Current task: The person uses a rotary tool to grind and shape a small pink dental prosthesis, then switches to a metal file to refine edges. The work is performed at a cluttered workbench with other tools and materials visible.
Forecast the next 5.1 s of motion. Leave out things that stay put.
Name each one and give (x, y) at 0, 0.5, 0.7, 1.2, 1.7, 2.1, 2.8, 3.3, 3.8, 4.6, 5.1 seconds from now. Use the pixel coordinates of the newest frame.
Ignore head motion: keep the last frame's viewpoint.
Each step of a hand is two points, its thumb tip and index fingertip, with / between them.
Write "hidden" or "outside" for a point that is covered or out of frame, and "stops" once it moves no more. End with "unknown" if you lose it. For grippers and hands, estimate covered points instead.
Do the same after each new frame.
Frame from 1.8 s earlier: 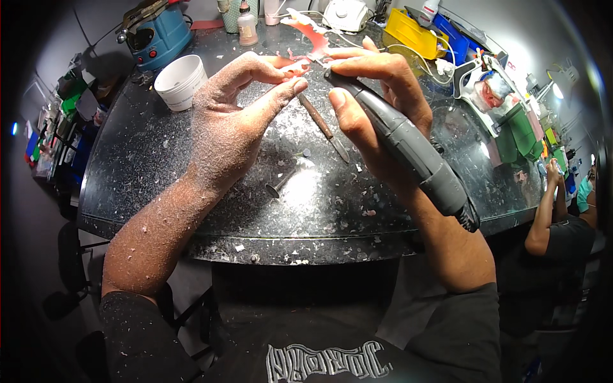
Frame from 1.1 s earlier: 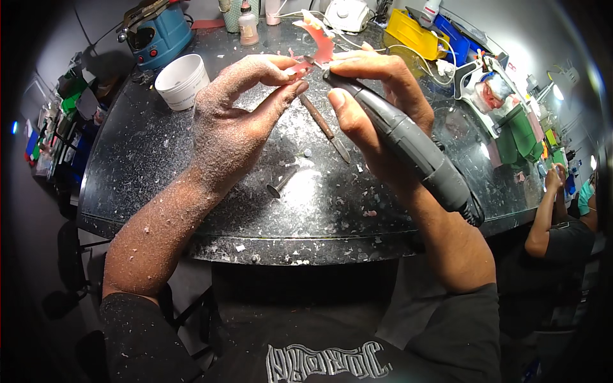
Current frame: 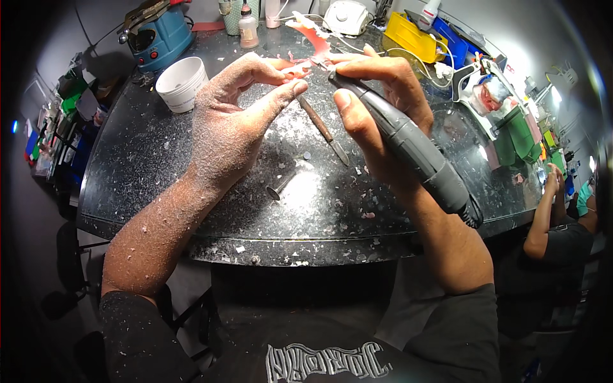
dark gray rotary tool: (410, 142) (408, 143) (411, 143) (416, 131) (408, 124) (433, 127) (418, 126) (424, 124) (422, 128) (385, 148) (399, 129)
pink dental prosthesis: (315, 46) (315, 48) (315, 47) (311, 50) (319, 74) (314, 71) (307, 75) (308, 75) (310, 76) (286, 122) (305, 103)
left hand: (298, 93)/(290, 84) (300, 95)/(289, 88) (302, 93)/(290, 86) (286, 78)/(280, 77) (282, 71)/(298, 72) (274, 71)/(295, 71) (275, 68)/(297, 69) (275, 67)/(300, 69) (278, 69)/(300, 71) (289, 88)/(315, 88) (283, 68)/(304, 79)
right hand: (334, 100)/(343, 72) (333, 103)/(338, 75) (335, 102)/(344, 72) (342, 92)/(358, 63) (337, 87)/(347, 48) (350, 81)/(361, 38) (332, 96)/(335, 72) (341, 97)/(344, 72) (339, 91)/(344, 69) (306, 120)/(306, 77) (328, 97)/(333, 51)

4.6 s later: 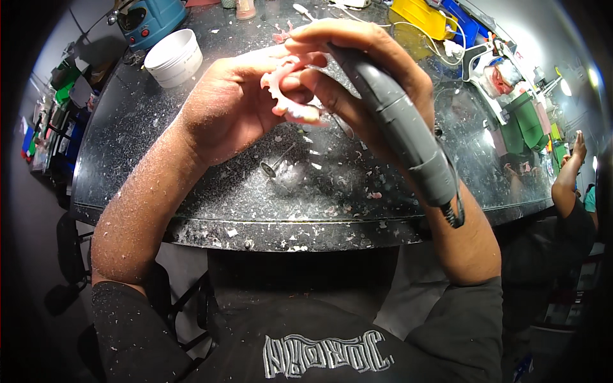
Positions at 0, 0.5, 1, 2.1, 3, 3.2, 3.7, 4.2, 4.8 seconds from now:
dark gray rotary tool: (398, 117) (413, 98) (452, 94) (441, 107) (457, 96) (456, 96) (428, 93) (433, 87) (432, 85)
pink dental prosthesis: (283, 88) (304, 67) (318, 50) (318, 45) (318, 45) (316, 47) (313, 41) (319, 32) (313, 34)
left hand: (287, 51)/(317, 55) (279, 29)/(304, 44) (282, 38)/(299, 46) (283, 35)/(299, 34) (285, 39)/(298, 36) (286, 36)/(299, 30) (288, 50)/(295, 34) (313, 59)/(306, 26) (288, 49)/(289, 37)
right hand: (306, 84)/(306, 34) (331, 59)/(337, 10) (365, 45)/outside (347, 60)/(354, 27) (373, 51)/(366, 26) (374, 51)/(369, 24) (350, 40)/(361, 1) (354, 35)/(365, 1) (351, 44)/(361, 4)

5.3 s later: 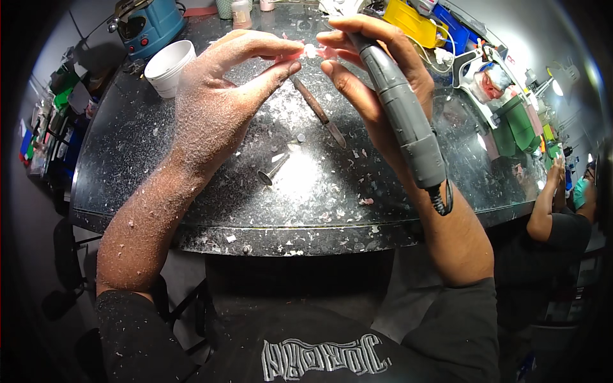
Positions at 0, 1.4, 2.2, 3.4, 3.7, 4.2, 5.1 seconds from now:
dark gray rotary tool: (401, 105) (439, 96) (438, 91) (438, 92) (441, 94) (442, 101) (425, 101)
pink dental prosthesis: (308, 52) (299, 65) (289, 64) (292, 64) (293, 64) (295, 63) (313, 66)
left hand: (292, 72)/(296, 49) (289, 58)/(287, 38) (289, 58)/(294, 37) (287, 66)/(290, 44) (288, 66)/(290, 44) (290, 63)/(292, 42) (300, 72)/(298, 50)
right hand: (327, 67)/(339, 20) (358, 66)/(346, 43) (361, 65)/(348, 46) (362, 69)/(348, 51) (362, 69)/(348, 49) (356, 54)/(357, 29) (341, 61)/(350, 22)

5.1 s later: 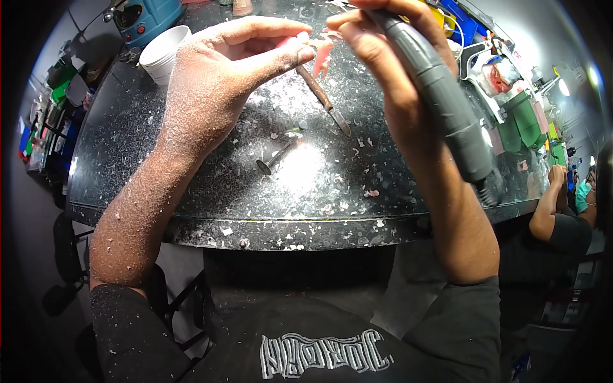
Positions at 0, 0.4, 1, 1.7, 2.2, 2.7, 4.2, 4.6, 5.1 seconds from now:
dark gray rotary tool: (438, 88) (425, 89) (408, 98) (383, 113) (398, 101) (407, 97) (413, 114) (393, 115) (393, 118)
pink dental prosthesis: (317, 48) (319, 40) (319, 43) (318, 45) (314, 45) (318, 50) (303, 16) (310, 20) (305, 22)
left hand: (303, 54)/(300, 31) (300, 47)/(301, 31) (308, 63)/(306, 42) (309, 63)/(308, 47) (304, 57)/(304, 49) (276, 35)/(304, 43) (289, 37)/(291, 26) (289, 45)/(291, 29) (288, 51)/(289, 34)
right hand: (348, 42)/(358, 2) (340, 50)/(351, 8) (323, 61)/(328, 19) (319, 64)/(325, 24) (322, 63)/(327, 25) (328, 54)/(334, 21) (345, 62)/(349, 16) (318, 77)/(320, 40) (311, 83)/(312, 45)

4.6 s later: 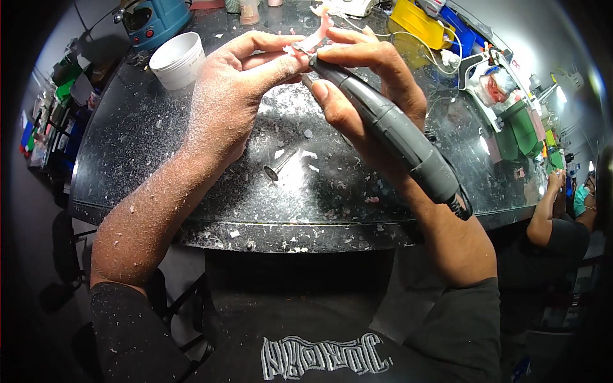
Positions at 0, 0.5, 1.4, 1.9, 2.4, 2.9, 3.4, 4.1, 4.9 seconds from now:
dark gray rotary tool: (391, 126) (391, 128) (396, 129) (423, 82) (437, 95) (413, 119) (414, 119) (407, 128) (413, 120)
pink dental prosthesis: (315, 34) (311, 36) (310, 35) (313, 44) (317, 42) (309, 54) (308, 45) (307, 46) (309, 53)
left hand: (296, 58)/(297, 43) (294, 64)/(295, 47) (293, 61)/(294, 44) (282, 57)/(286, 34) (290, 53)/(296, 23) (292, 59)/(306, 31) (298, 62)/(305, 36) (299, 63)/(297, 51) (294, 61)/(300, 36)
right hand: (322, 89)/(326, 55) (316, 95)/(318, 60) (319, 100)/(322, 66) (349, 43)/(343, 32) (360, 45)/(359, 19) (327, 85)/(332, 53) (335, 88)/(337, 49) (329, 89)/(329, 54) (326, 85)/(331, 56)

